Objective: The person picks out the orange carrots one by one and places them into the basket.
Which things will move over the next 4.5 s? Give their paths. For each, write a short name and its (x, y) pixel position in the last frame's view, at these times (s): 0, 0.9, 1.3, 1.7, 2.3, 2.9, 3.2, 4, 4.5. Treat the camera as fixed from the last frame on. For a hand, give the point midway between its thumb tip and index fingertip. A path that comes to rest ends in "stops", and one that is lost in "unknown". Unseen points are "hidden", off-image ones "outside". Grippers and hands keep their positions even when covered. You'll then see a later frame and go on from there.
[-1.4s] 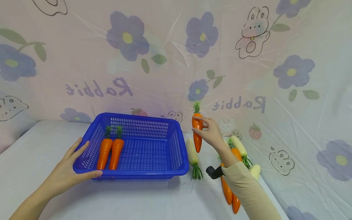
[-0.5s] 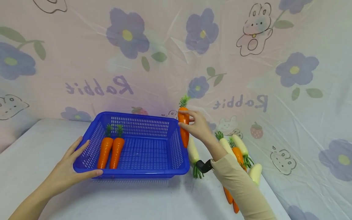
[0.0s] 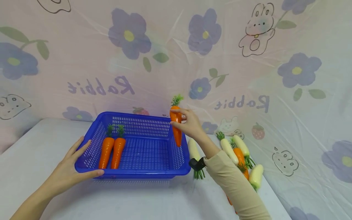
orange toy carrot: (177, 124) (161, 124) (154, 127) (149, 131) (145, 137) (139, 144) (129, 152) stops
right hand: (172, 117) (155, 118) (149, 120) (144, 125) (139, 132) (136, 140) (134, 144) (131, 153) (134, 149)

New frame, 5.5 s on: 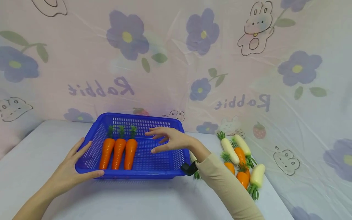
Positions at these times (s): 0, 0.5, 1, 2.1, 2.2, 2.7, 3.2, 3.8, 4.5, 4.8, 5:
light orange toy carrot: (230, 167) (230, 167) (230, 167) (230, 167) (230, 167) (230, 167) (230, 167) (228, 180) (218, 176) (215, 174) (214, 172)
right hand: (149, 144) (158, 140) (169, 140) (198, 145) (200, 146) (205, 153) (213, 158) (221, 165) (214, 165) (212, 163) (211, 161)

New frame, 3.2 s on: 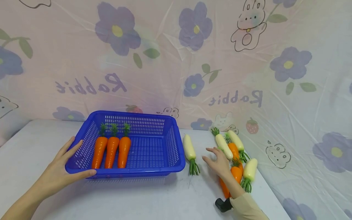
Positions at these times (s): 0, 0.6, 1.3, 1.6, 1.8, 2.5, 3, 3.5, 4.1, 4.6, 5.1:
light orange toy carrot: (224, 183) (221, 177) (211, 173) (209, 171) (208, 169) (205, 160) (205, 156) (201, 149) (195, 139) (187, 132) (176, 126)
right hand: (207, 154) (215, 161) (208, 161) (206, 159) (205, 158) (204, 150) (203, 146) (200, 140) (193, 129) (185, 122) (173, 115)

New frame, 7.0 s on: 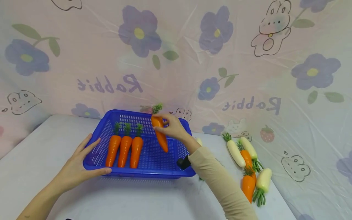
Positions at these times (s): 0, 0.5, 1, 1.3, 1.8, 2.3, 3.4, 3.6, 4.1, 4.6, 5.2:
light orange toy carrot: (159, 131) (156, 136) (147, 144) (146, 148) (149, 152) stops
right hand: (154, 122) (151, 128) (150, 135) (148, 139) (145, 144) (149, 142) (167, 132) (171, 132) (182, 135) (193, 138) (204, 142)

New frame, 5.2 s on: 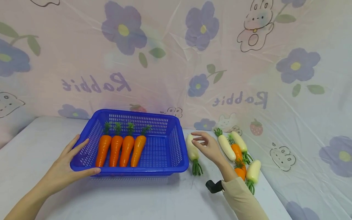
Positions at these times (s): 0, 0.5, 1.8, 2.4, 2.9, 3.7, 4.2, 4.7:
orange toy carrot: (240, 174) (240, 174) (240, 174) (240, 174) (236, 187) (229, 190) (225, 185) (221, 179)
white toy radish: (227, 147) (227, 147) (227, 147) (227, 147) (227, 147) (219, 147) (218, 146) (214, 143)
right hand: (194, 138) (201, 144) (226, 158) (236, 163) (241, 169) (225, 177) (222, 171) (219, 170)

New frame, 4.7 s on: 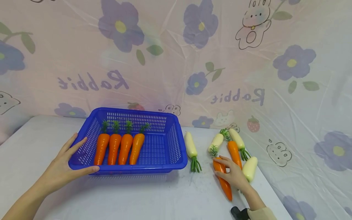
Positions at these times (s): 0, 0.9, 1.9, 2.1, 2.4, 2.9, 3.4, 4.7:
orange toy carrot: (222, 177) (217, 168) (207, 158) (206, 154) (204, 149) (198, 138) (188, 132) (157, 127)
right hand: (217, 167) (213, 157) (203, 147) (201, 144) (199, 138) (193, 127) (183, 120) (152, 116)

